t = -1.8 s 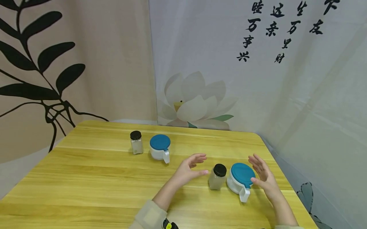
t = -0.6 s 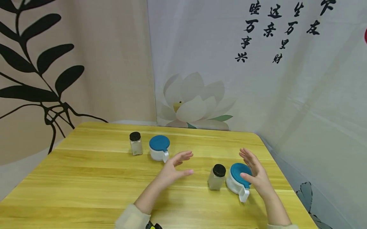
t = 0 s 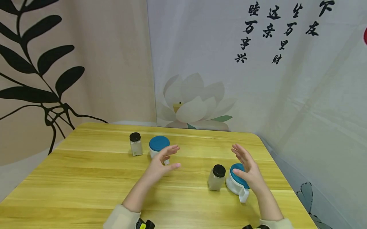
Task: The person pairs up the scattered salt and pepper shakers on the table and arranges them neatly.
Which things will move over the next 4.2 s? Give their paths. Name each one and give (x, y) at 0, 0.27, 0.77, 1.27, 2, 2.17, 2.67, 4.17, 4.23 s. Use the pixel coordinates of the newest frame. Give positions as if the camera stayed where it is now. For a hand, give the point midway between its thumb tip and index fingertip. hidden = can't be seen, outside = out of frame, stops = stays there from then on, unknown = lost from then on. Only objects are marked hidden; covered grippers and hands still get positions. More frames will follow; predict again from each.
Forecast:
left hand: (176, 154) (173, 152) (166, 148) (159, 144) (149, 140) (147, 139) (141, 137) (130, 137) (129, 137)
right hand: (231, 156) (227, 154) (222, 150) (214, 147) (203, 144) (201, 143) (196, 142) (179, 142) (179, 142)

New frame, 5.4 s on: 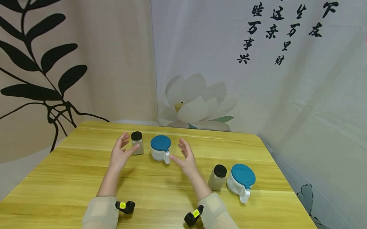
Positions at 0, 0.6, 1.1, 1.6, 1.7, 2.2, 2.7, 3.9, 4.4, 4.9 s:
right hand: (172, 146) (170, 147) (167, 146) (166, 145) (166, 145) (165, 142) (164, 143) (162, 143) stops

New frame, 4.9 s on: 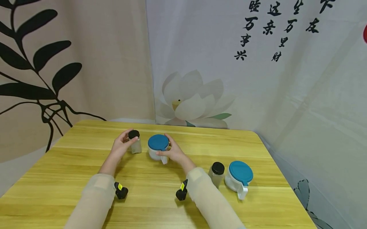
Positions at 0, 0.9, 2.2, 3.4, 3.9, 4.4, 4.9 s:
white jar with blue lid: (158, 147) (158, 148) (158, 149) (159, 150) (161, 150) (164, 151) (165, 151)
left hand: (132, 132) (132, 133) (133, 135) (136, 135) (136, 137) (136, 138) (135, 139)

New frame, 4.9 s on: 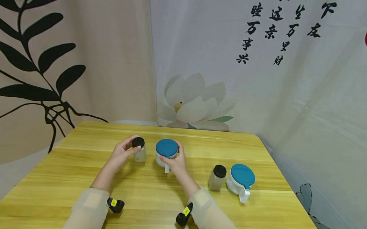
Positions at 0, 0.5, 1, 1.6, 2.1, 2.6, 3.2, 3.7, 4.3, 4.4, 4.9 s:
glass shaker with black cap: (139, 149) (139, 151) (142, 153) (141, 156) (142, 160) (141, 163) (140, 165) (140, 168) stops
white jar with blue lid: (167, 153) (167, 154) (168, 156) (168, 159) (168, 161) (168, 165) (167, 168) (165, 171) stops
left hand: (137, 141) (138, 143) (140, 146) (140, 149) (140, 153) (140, 156) (138, 158) (138, 161) stops
right hand: (164, 148) (166, 148) (165, 150) (165, 154) (166, 156) (166, 160) (165, 163) (163, 165) stops

